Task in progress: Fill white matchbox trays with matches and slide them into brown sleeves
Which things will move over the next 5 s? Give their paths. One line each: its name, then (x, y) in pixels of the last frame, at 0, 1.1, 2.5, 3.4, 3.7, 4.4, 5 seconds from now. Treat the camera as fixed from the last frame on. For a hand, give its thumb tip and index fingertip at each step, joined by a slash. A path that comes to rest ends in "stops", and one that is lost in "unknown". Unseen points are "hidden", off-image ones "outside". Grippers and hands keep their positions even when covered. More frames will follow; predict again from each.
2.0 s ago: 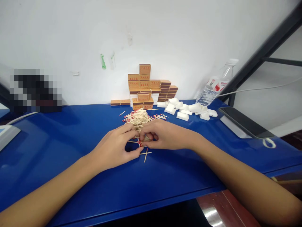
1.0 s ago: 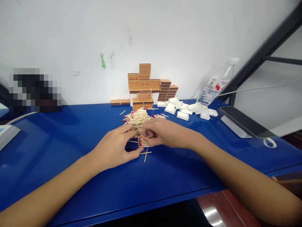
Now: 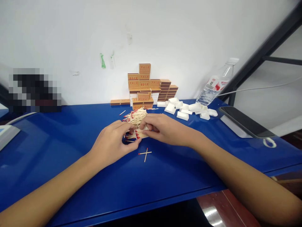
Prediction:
white matchbox tray with matches: (141, 134) (135, 125) (140, 129) (146, 147) (151, 169) (143, 139) (148, 148)
red-tipped wooden match: (145, 153) (148, 146) hidden hidden hidden hidden hidden
red-tipped wooden match: (146, 155) (146, 155) (146, 149) hidden hidden hidden hidden
left hand: (138, 139)/(135, 132) (132, 130)/(128, 124) (136, 135)/(132, 131) (139, 152)/(137, 146) (140, 175)/(141, 168) (137, 146)/(135, 140) (141, 154)/(141, 145)
right hand: (146, 131)/(145, 133) (153, 150)/(159, 149) (149, 149)/(153, 151) (149, 142)/(152, 144) (137, 140)/(140, 140) (148, 137)/(150, 138) (155, 122)/(162, 121)

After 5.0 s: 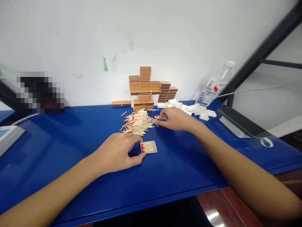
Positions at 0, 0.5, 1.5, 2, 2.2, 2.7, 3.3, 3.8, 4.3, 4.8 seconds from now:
white matchbox tray with matches: (149, 148) (148, 146) (144, 140) stops
small bunch of matches: (157, 119) (155, 121) (145, 135) (145, 139) hidden hidden hidden hidden hidden hidden
left hand: (142, 153)/(142, 145) (142, 152)/(141, 144) (139, 146)/(137, 141) stops
right hand: (156, 123)/(162, 122) (158, 122)/(162, 125) (149, 137)/(151, 138) (146, 136)/(150, 136) (147, 143)/(153, 142) (149, 140)/(150, 142) (148, 138)/(151, 140) (150, 135)/(156, 139) (150, 134)/(154, 137) (150, 137)/(153, 139)

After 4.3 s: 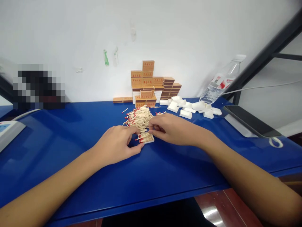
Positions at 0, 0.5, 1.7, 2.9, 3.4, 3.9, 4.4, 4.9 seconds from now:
left hand: (142, 144)/(139, 138) (142, 144)/(139, 138) (143, 146)/(135, 144) (142, 146)/(138, 141) (142, 145)/(138, 140) stops
right hand: (153, 131)/(157, 134) (152, 135)/(155, 137) (144, 139)/(146, 141) (150, 142)/(151, 142) (152, 137)/(152, 139) stops

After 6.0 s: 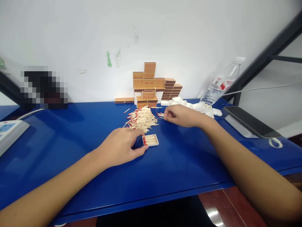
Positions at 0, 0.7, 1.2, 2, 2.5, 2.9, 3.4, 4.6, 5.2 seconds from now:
small bunch of matches: (162, 115) (163, 115) (163, 115) (162, 117) (163, 116) (147, 135) hidden hidden hidden
right hand: (167, 120)/(168, 121) (170, 115)/(170, 118) (168, 114)/(170, 116) (162, 116)/(165, 119) (164, 116)/(168, 119) (151, 135)/(153, 137) (149, 139)/(152, 141) (150, 139)/(151, 140) (152, 135)/(153, 138)

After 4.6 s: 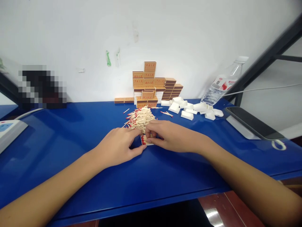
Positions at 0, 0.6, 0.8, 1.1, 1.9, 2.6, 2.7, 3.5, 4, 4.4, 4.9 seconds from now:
right hand: (150, 140)/(151, 141) (152, 135)/(153, 138) (152, 136)/(154, 139) (156, 135)/(155, 138) (151, 137)/(159, 137) (150, 139)/(157, 138) (151, 138)/(154, 139) (154, 139)/(156, 142) (173, 113)/(173, 114) (167, 112)/(171, 113) (167, 106)/(170, 109)

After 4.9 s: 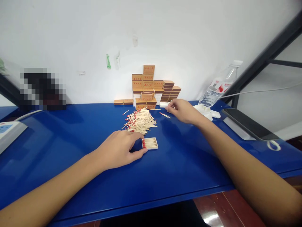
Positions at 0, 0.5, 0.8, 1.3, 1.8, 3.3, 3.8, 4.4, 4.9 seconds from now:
white matchbox tray with matches: (150, 144) (150, 144) (149, 144) (150, 144) (150, 144) (150, 144) (149, 144) (147, 138) (147, 139)
few loose matches: (166, 115) (166, 114) (165, 115) (166, 116) (165, 116) (162, 117) (162, 117) (148, 129) hidden
left hand: (145, 149)/(143, 142) (145, 149)/(143, 143) (145, 149)/(143, 142) (144, 150)/(143, 142) (144, 150)/(143, 142) (144, 149)/(143, 142) (144, 150)/(143, 142) (142, 144)/(140, 137) (142, 145)/(139, 138)
right hand: (166, 109)/(168, 111) (166, 107)/(166, 110) (166, 115)/(167, 116) (175, 117)/(172, 119) (171, 119)/(173, 122) (166, 115)/(166, 118) (164, 116)/(166, 119) (152, 130)/(156, 133) (152, 133)/(153, 136)

